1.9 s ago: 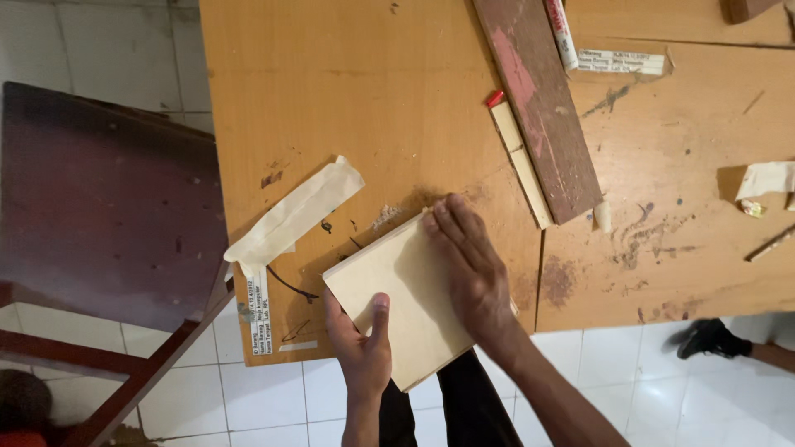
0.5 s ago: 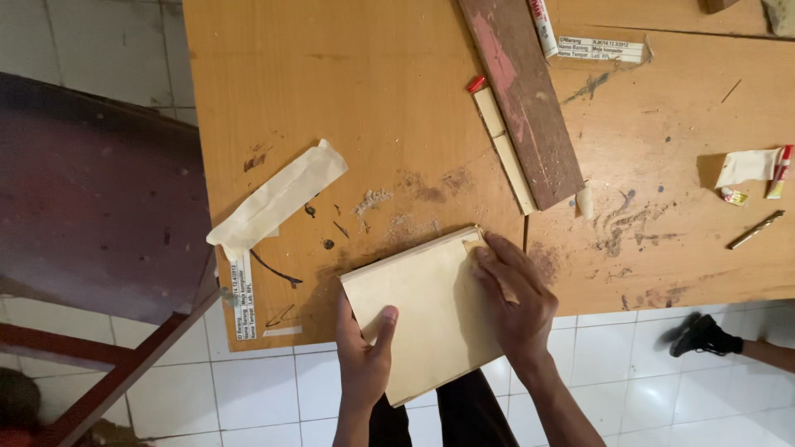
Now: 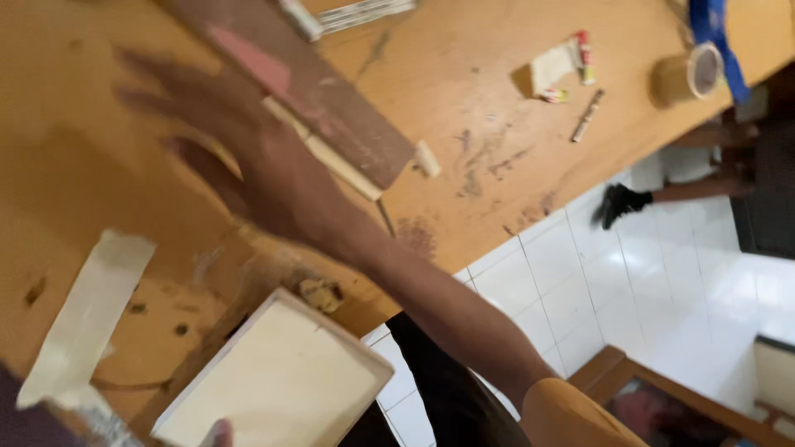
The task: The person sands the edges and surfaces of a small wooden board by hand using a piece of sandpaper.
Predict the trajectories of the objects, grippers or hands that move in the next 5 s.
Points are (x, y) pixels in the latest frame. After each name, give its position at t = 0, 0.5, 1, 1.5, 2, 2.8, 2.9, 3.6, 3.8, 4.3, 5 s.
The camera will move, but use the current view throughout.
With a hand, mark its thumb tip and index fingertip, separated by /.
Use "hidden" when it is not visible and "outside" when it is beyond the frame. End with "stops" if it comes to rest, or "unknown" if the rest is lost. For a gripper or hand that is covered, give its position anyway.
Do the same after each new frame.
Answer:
small pale wooden board: (303, 347) (299, 343) (274, 373) (268, 372) (226, 391) (191, 423) (210, 419) (276, 328) (276, 324) (288, 321) (284, 319)
small tan folded sandpaper piece: (319, 294) (319, 294) (319, 294) (319, 294) (319, 294) (319, 294) (327, 303) (377, 283) (359, 270) (361, 268) (352, 284)
dark maroon sandpaper scrap with tan backing: hidden outside outside outside outside (311, 268) (330, 250) stops
right hand: (186, 126)/(163, 71) (459, 180)/(466, 149) (437, 120)/(425, 114) outside outside (343, 317)/(335, 276) (343, 315)/(319, 295) (396, 290)/(368, 265) (372, 281)/(349, 265) (353, 286)/(354, 277) (352, 292)/(343, 282)

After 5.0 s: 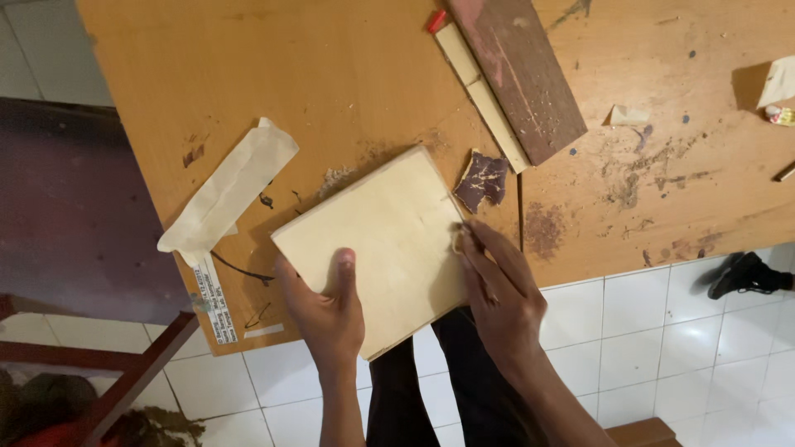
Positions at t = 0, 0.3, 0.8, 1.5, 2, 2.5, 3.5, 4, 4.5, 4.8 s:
small pale wooden board: (379, 251) (367, 239) (361, 238) (364, 241) stops
small tan folded sandpaper piece: (461, 241) (449, 213) (444, 209) hidden hidden (416, 142) (426, 171) (431, 186) (421, 151) (436, 198)
dark maroon sandpaper scrap with tan backing: (481, 180) (481, 180) (481, 180) (481, 180) (468, 169) hidden hidden (501, 204) stops
left hand: (344, 251)/(309, 239) (341, 244)/(246, 241) (397, 173)/(395, 145) (403, 172)/(394, 143) (399, 172)/(393, 141) (402, 174)/(395, 145) (399, 173)/(392, 142) stops
right hand: (462, 249)/(458, 234) (443, 227)/(445, 210) (444, 220)/(436, 194) (434, 195)/(421, 171) (428, 188)/(415, 168) (432, 176)/(424, 150) (436, 185)/(423, 167) (430, 194)/(420, 173) (427, 175)/(417, 156) (436, 209)/(426, 192)

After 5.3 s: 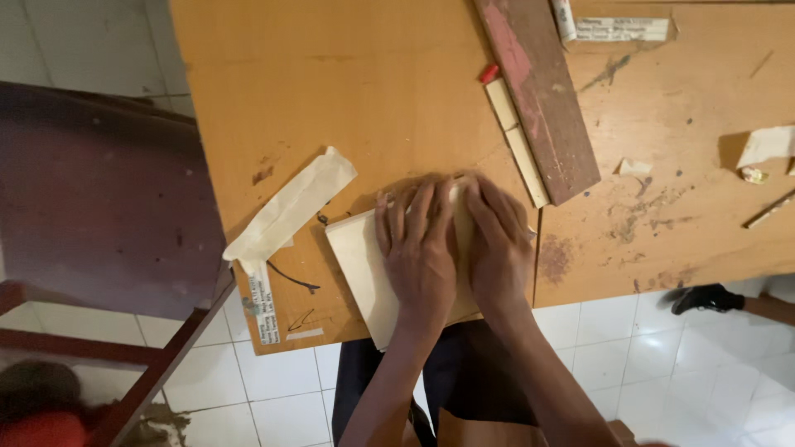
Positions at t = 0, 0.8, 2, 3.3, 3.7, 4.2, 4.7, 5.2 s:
small pale wooden board: (412, 261) (423, 260) (444, 256) (435, 264) (439, 258) (429, 259) (428, 322) (416, 380)
small tan folded sandpaper piece: (462, 187) (479, 225) hidden (486, 219) (501, 257) (517, 300) hidden hidden
left hand: (446, 210)/(447, 181) (452, 205)/(453, 178) (465, 203)/(468, 178) (455, 205)/(459, 180) (453, 201)/(456, 177) (445, 199)/(445, 174) (406, 295)/(370, 263) (411, 376)/(341, 344)
right hand: (474, 206)/(465, 192) (479, 235)/(476, 221) (502, 241)/(490, 221) (502, 254)/(488, 236) (506, 267)/(491, 245) (528, 322)/(518, 301) (502, 271)/(496, 254) (432, 312)/(416, 282)

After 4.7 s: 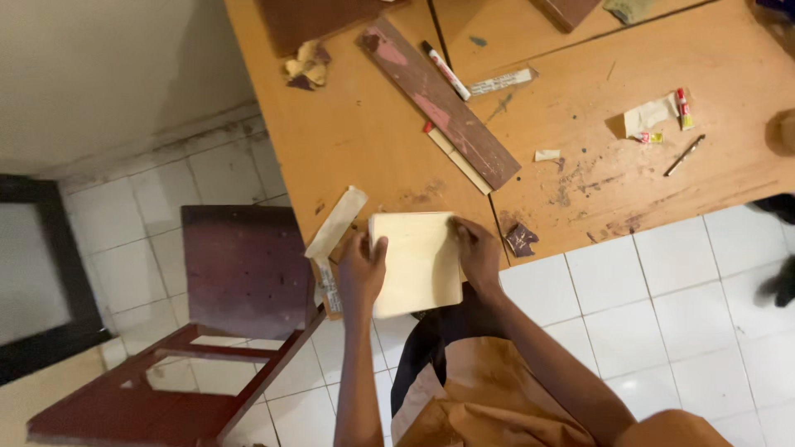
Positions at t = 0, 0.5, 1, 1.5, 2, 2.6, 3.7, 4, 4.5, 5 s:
small pale wooden board: (415, 263) (393, 270) (402, 257) (408, 248) (406, 249) (391, 262) (406, 233) (410, 233) stops
left hand: (389, 239)/(373, 232) (378, 253)/(349, 249) (372, 234)/(366, 212) (377, 226)/(361, 203) (375, 229)/(362, 207) (345, 256)/(335, 233) (354, 244)/(357, 237) (357, 244)/(359, 237) (358, 245)/(359, 239) (360, 248)/(362, 243)
right hand: (458, 227)/(452, 219) (400, 240)/(387, 224) (385, 232)/(366, 216) (385, 223)/(369, 207) (395, 222)/(380, 212) (379, 235)/(368, 230) (381, 226)/(371, 217) (380, 222)/(367, 213) (383, 235)/(376, 222) (401, 219)/(392, 212)

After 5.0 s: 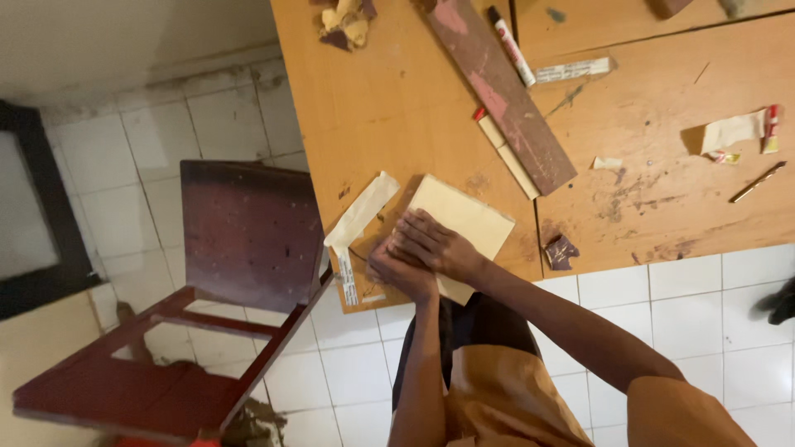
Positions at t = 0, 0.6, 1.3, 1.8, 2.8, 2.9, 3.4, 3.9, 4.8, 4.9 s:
small pale wooden board: (450, 236) (451, 238) (453, 238) (455, 234) (452, 262) (456, 267) (456, 316) (465, 306) (463, 303) (460, 301)
left hand: (390, 247)/(392, 241) (391, 245)/(391, 239) (391, 245)/(391, 239) (389, 246)/(390, 238) (427, 216)/(410, 218) (424, 221)/(410, 220) (425, 271)/(430, 278) (433, 258)/(426, 244) (423, 251)/(412, 247) (419, 254)/(409, 251)
right hand: (434, 214)/(425, 205) (426, 209)/(410, 200) (422, 213)/(408, 202) (419, 210)/(407, 195) (508, 218)/(506, 204) (506, 217)/(502, 202) (439, 270)/(432, 257) (455, 259)/(439, 242) (447, 262)/(431, 244) (442, 266)/(427, 248)

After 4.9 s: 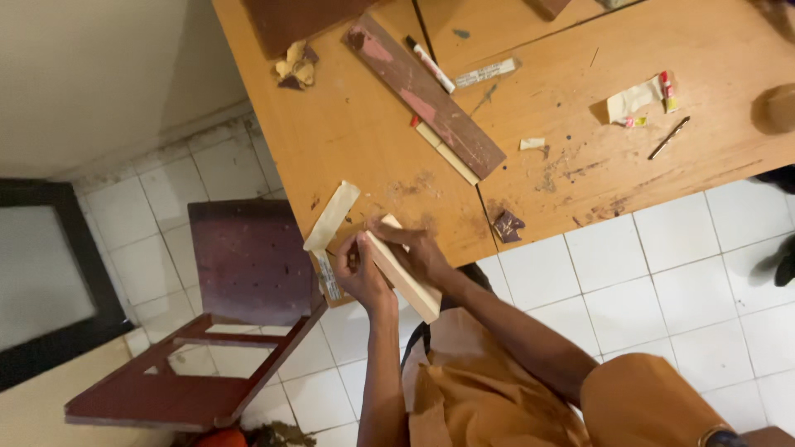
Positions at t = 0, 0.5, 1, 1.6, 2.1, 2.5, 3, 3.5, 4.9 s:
left hand: (364, 236)/(358, 235) (360, 239)/(356, 237) (360, 242)/(356, 240) (361, 246)/(357, 243) (363, 246)/(358, 245) (365, 240)/(359, 239) (377, 232)/(373, 229) (377, 244)/(372, 232) (374, 248)/(370, 254)
right hand: (383, 243)/(368, 230) (387, 244)/(373, 233) (385, 248)/(370, 239) (388, 233)/(374, 227) (395, 232)/(379, 226) (403, 224)/(388, 219) (413, 217)/(398, 198) (389, 227)/(383, 220) (394, 233)/(383, 228)

